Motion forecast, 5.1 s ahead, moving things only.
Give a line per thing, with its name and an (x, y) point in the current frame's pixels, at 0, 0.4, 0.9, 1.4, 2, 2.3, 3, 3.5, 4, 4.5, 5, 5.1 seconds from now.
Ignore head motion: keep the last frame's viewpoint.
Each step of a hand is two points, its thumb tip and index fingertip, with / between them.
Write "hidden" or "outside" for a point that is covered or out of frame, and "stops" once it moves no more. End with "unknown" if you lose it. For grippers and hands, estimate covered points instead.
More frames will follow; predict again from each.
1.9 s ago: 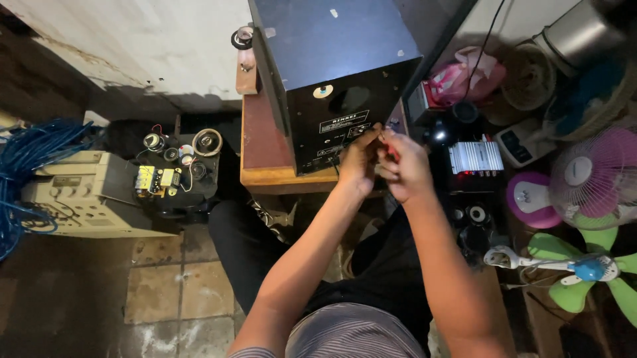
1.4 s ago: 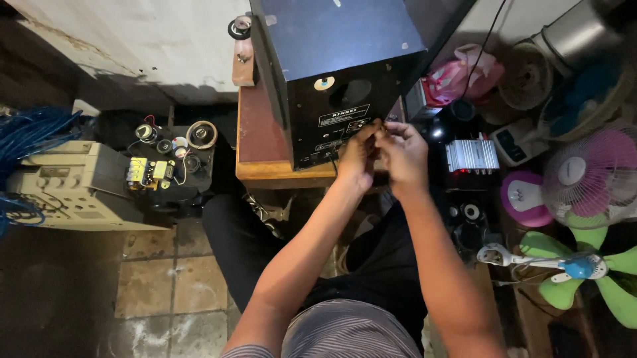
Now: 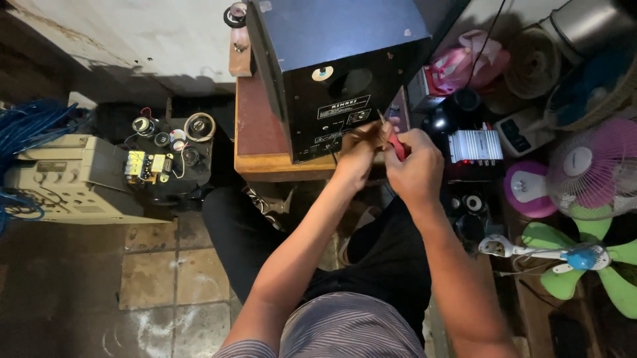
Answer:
left hand: (397, 120)/(396, 119) (390, 121)/(392, 119) (391, 122)/(395, 116) (377, 114)/(391, 113) (380, 113)/(390, 112) (382, 112)/(385, 119) (383, 113)/(384, 115) stops
right hand: (389, 149)/(395, 141) (397, 146)/(396, 158) (398, 147)/(402, 148) (381, 150)/(394, 151) (384, 137)/(389, 144) (397, 124)/(383, 143) (392, 124)/(389, 136) (384, 124)/(389, 124) (383, 131)/(385, 134) (389, 128)/(390, 126) stops

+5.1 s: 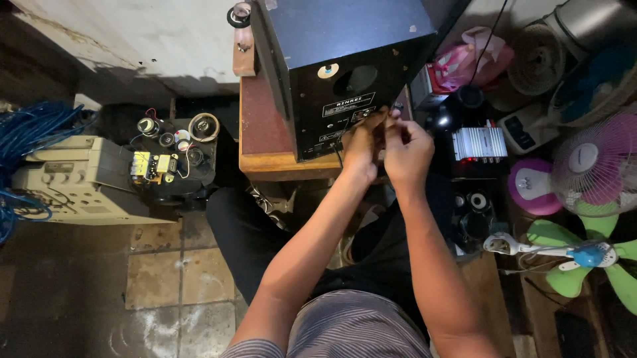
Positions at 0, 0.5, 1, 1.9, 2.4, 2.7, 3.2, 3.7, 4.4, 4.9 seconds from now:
red-handled screwdriver: (396, 128) (397, 134) (397, 136) (415, 127) (405, 117) (404, 115) (405, 117) (395, 126) (370, 151) hidden
left hand: (388, 107)/(389, 111) (387, 110)/(387, 110) (385, 110)/(391, 109) (384, 111)/(398, 112) (379, 117)/(385, 121) (379, 113)/(385, 120) (376, 115)/(383, 119) (377, 115)/(382, 116) (217, 142)/(220, 145) (201, 120)/(196, 120)
right hand: (389, 127)/(391, 125) (385, 129)/(391, 124) (386, 131)/(394, 123) (422, 126)/(413, 119) (389, 109)/(388, 124) (387, 112)/(387, 123) (380, 109)/(382, 127) (387, 120)/(390, 121) (352, 151)/(366, 160) (361, 145)/(363, 149)

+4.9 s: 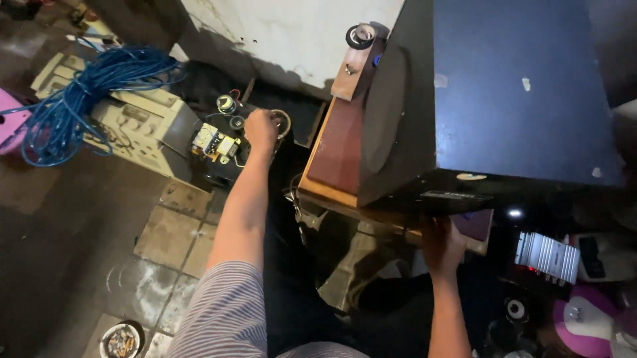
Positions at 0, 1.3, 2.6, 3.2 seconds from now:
red-handled screwdriver: hidden (393, 248) (392, 243) (397, 234)
left hand: (278, 121)/(273, 119) (395, 223)/(403, 229) (402, 222)/(401, 224) (401, 223)/(409, 240)
right hand: (432, 219)/(431, 224) (394, 240)/(383, 238) (398, 234)/(387, 250) (387, 243)/(380, 250)

